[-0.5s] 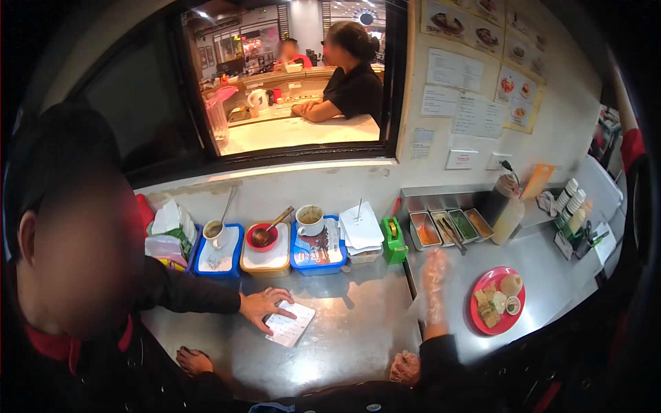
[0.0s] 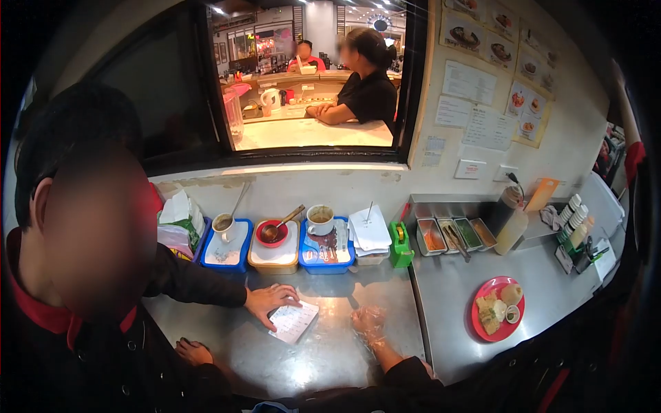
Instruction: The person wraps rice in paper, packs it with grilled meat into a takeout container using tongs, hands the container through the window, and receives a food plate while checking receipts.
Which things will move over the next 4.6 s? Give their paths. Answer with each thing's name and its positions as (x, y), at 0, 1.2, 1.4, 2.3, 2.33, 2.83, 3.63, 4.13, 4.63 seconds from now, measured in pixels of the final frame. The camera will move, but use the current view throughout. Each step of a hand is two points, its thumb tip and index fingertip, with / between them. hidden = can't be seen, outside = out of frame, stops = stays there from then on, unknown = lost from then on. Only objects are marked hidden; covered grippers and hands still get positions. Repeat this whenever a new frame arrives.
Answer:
left hand: (190, 343)/(182, 339) (191, 343)/(183, 338) (191, 343)/(183, 339) (190, 343)/(182, 339) (190, 343)/(182, 339) (190, 343)/(181, 339) (198, 336)/(192, 326) (191, 344)/(181, 340) (191, 344)/(181, 339)

